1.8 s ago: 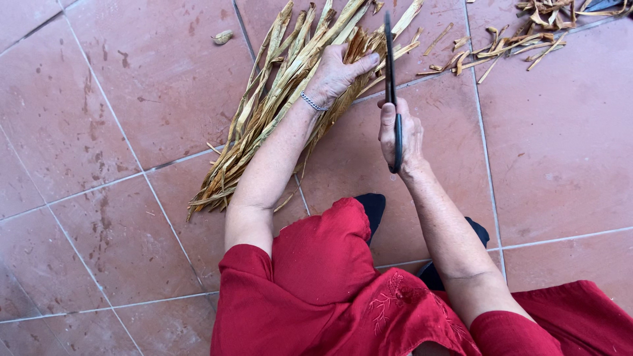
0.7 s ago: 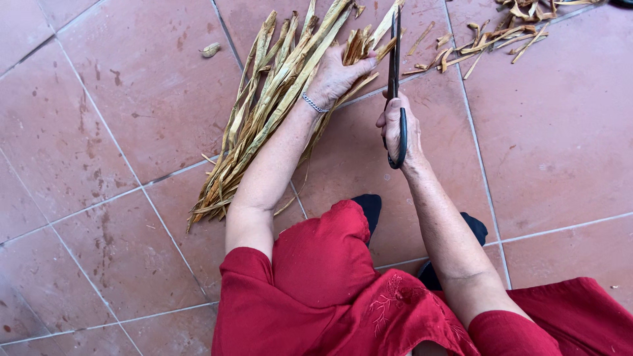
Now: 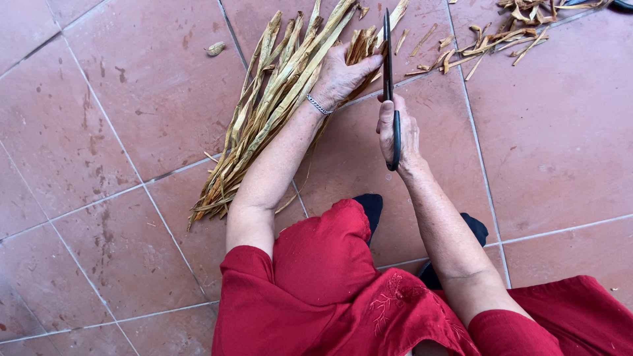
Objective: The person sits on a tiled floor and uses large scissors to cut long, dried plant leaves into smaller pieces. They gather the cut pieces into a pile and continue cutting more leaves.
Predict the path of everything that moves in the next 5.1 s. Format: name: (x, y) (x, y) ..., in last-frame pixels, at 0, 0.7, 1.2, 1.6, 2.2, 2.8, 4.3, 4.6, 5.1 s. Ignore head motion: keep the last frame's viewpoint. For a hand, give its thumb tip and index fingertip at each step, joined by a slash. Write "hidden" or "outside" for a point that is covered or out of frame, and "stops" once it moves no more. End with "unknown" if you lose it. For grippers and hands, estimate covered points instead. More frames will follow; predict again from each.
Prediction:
large black scissors: (390, 91) (342, 123) (345, 112) (341, 113) (347, 97) (347, 97) (344, 99) (349, 98) (351, 109)
thick bunch of dried leaves: (304, 115) (299, 99) (117, 154) (197, 114) (257, 123) (262, 133) (261, 133) (264, 134) (229, 109)
left hand: (379, 61)/(377, 52) (320, 42)/(325, 37) (88, 98)/(94, 103) (249, 37)/(244, 43) (310, 49)/(305, 45) (329, 64)/(325, 65) (323, 67)/(319, 61) (328, 66)/(326, 64) (278, 45)/(274, 39)
right hand: (388, 103)/(383, 98) (338, 123)/(341, 131) (338, 111)/(348, 128) (338, 115)/(340, 126) (350, 105)/(343, 105) (347, 103)/(342, 102) (346, 109)/(339, 99) (350, 105)/(341, 107) (354, 108)/(345, 122)

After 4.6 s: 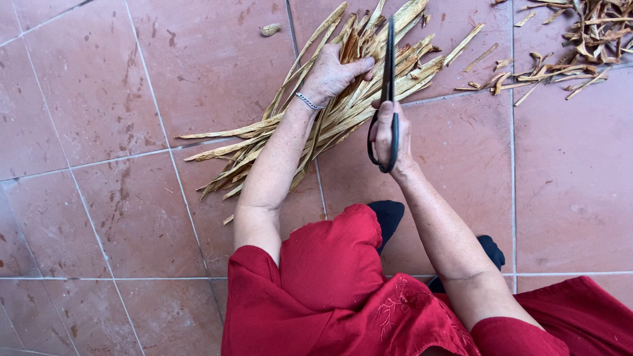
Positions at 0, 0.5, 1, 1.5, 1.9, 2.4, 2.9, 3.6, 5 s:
large black scissors: (388, 95) (386, 108) (387, 112) (391, 85) (390, 86) (398, 88) (376, 116) (384, 82) (394, 82)
thick bunch of dried leaves: (295, 119) (263, 89) (289, 99) (293, 109) (293, 111) (295, 102) (264, 89) (297, 110) (307, 115)
left hand: (372, 59)/(370, 57) (323, 32)/(319, 26) (373, 42)/(367, 35) (376, 53)/(373, 46) (375, 53)/(368, 48) (336, 26)/(330, 15) (332, 16)/(328, 7) (366, 50)/(363, 45) (360, 54)/(359, 47)
right hand: (388, 102)/(377, 104) (389, 107)/(377, 120) (393, 109)/(378, 122) (391, 93)/(383, 92) (389, 94)/(382, 93) (396, 91)/(383, 102) (380, 112)/(368, 129) (385, 94)/(376, 105) (392, 90)/(378, 96)

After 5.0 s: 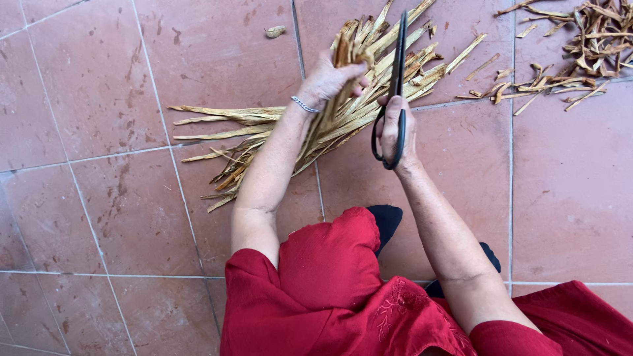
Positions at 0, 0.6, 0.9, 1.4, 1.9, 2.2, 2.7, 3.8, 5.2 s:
large black scissors: (396, 91) (378, 122) (378, 123) (386, 91) (393, 91) (375, 120) (375, 124) (378, 100) (349, 136)
thick bunch of dried leaves: (309, 121) (262, 91) (265, 90) (296, 106) (301, 116) (262, 95) (260, 105) (289, 114) (153, 89)
left hand: (363, 63)/(363, 56) (335, 33)/(329, 34) (338, 34)/(332, 32) (371, 53)/(367, 54) (366, 56)/(363, 52) (295, 12)/outside (342, 65)/(335, 58) (359, 64)/(354, 58) (144, 64)/(124, 57)
right hand: (394, 99)/(380, 104) (386, 112)/(368, 133) (385, 115)/(370, 134) (388, 100)/(380, 115) (394, 97)/(378, 106) (380, 111)/(368, 130) (381, 117)/(368, 136) (381, 109)/(370, 109) (341, 152)/(355, 135)

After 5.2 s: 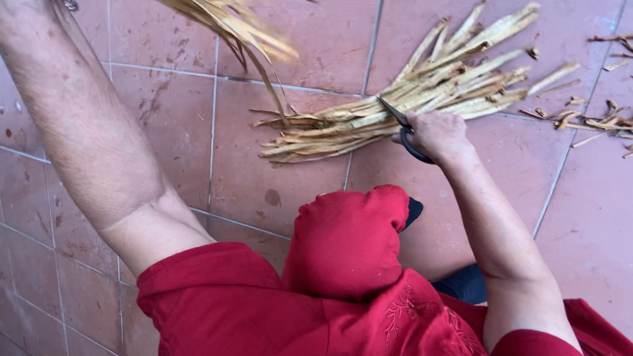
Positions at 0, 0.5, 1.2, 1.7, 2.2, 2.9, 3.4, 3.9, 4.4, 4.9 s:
large black scissors: (405, 126) (419, 148) (491, 101) (519, 96) (485, 101) (501, 104) (501, 101) (475, 102) (477, 103) (503, 95)
thick bunch of dried leaves: (223, 20) (165, 41) (312, 45) (328, 46) stops
thin bunch of dried leaves: hidden hidden hidden (361, 114) (377, 104) (379, 85) (346, 112) (377, 109) (379, 113) (330, 86)
left hand: outside (336, 10)/outside (394, 33)/outside (452, 76)/(446, 67) (471, 64)/(469, 53) (465, 61)/(468, 53) (412, 64)/(401, 58) (453, 62)/(450, 61) (459, 69)/(454, 76) (399, 54)/(394, 49)
right hand: (393, 139)/(410, 126) (404, 158)/(410, 141) (502, 102)/(475, 110) (525, 105)/(503, 94) (489, 109)/(480, 96) (502, 109)/(489, 107) (505, 105)/(480, 108) (478, 108)/(468, 98) (480, 108)/(463, 108) (509, 99)/(481, 105)

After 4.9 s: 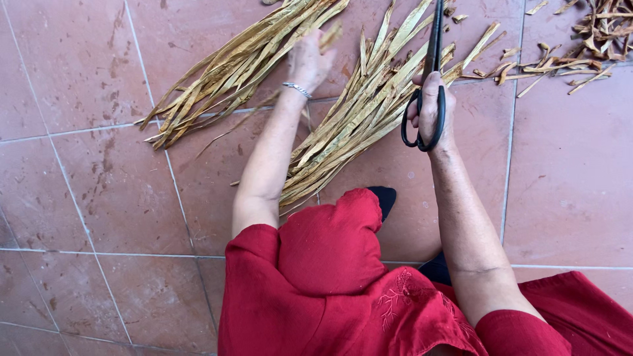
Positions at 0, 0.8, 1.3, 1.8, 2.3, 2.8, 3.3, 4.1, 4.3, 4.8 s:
large black scissors: (431, 71) (434, 70) (412, 76) (406, 79) (434, 70) (423, 79) (410, 80) (419, 88) (404, 118) (414, 111)
thin bunch of dried leaves: (272, 97) (305, 103) (323, 115) (328, 117) (299, 105) (299, 119) (315, 117) (318, 108) (305, 103) (301, 108)
left hand: (330, 50)/(324, 46) (374, 61)/(373, 56) (386, 44)/(383, 40) (391, 47)/(386, 47) (330, 40)/(331, 30) (373, 59)/(368, 56) (373, 60)/(369, 52) (356, 37)/(355, 38) (325, 18)/(326, 24) (359, 78)/(356, 75)
right hand: (436, 75)/(415, 84) (440, 75)/(422, 97) (412, 84)/(411, 76) (406, 86)/(399, 86) (433, 74)/(416, 84) (426, 77)/(410, 91) (413, 83)/(404, 105) (417, 88)/(404, 100) (405, 111)/(398, 126) (415, 102)/(401, 120)

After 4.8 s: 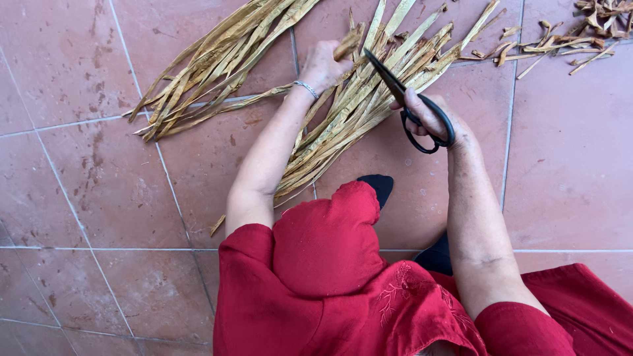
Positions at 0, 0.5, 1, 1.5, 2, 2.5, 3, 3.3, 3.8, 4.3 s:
large black scissors: (408, 99) (403, 80) (397, 76) (409, 74) (400, 95) (399, 75) (402, 78) (387, 105) (396, 97) (402, 83)
thin bunch of dried leaves: (292, 99) (294, 103) (308, 107) (305, 108) (293, 95) (307, 102) (308, 107) (302, 97) (240, 86) (282, 107)
left hand: (351, 65)/(348, 62) (359, 45)/(352, 39) (376, 52)/(370, 53) (337, 38)/(332, 24) (349, 35)/(345, 35) (367, 40)/(365, 38) (367, 40)/(364, 39) outside/(307, 7) (311, 33)/(309, 33) (353, 50)/(349, 46)
right hand: (408, 89)/(395, 108) (405, 83)/(394, 82) (398, 81)/(390, 76) (406, 77)/(395, 87) (398, 87)/(393, 106) (402, 79)/(390, 84) (401, 80)/(389, 91) (388, 100)/(379, 117) (400, 89)/(384, 108) (406, 83)/(391, 93)

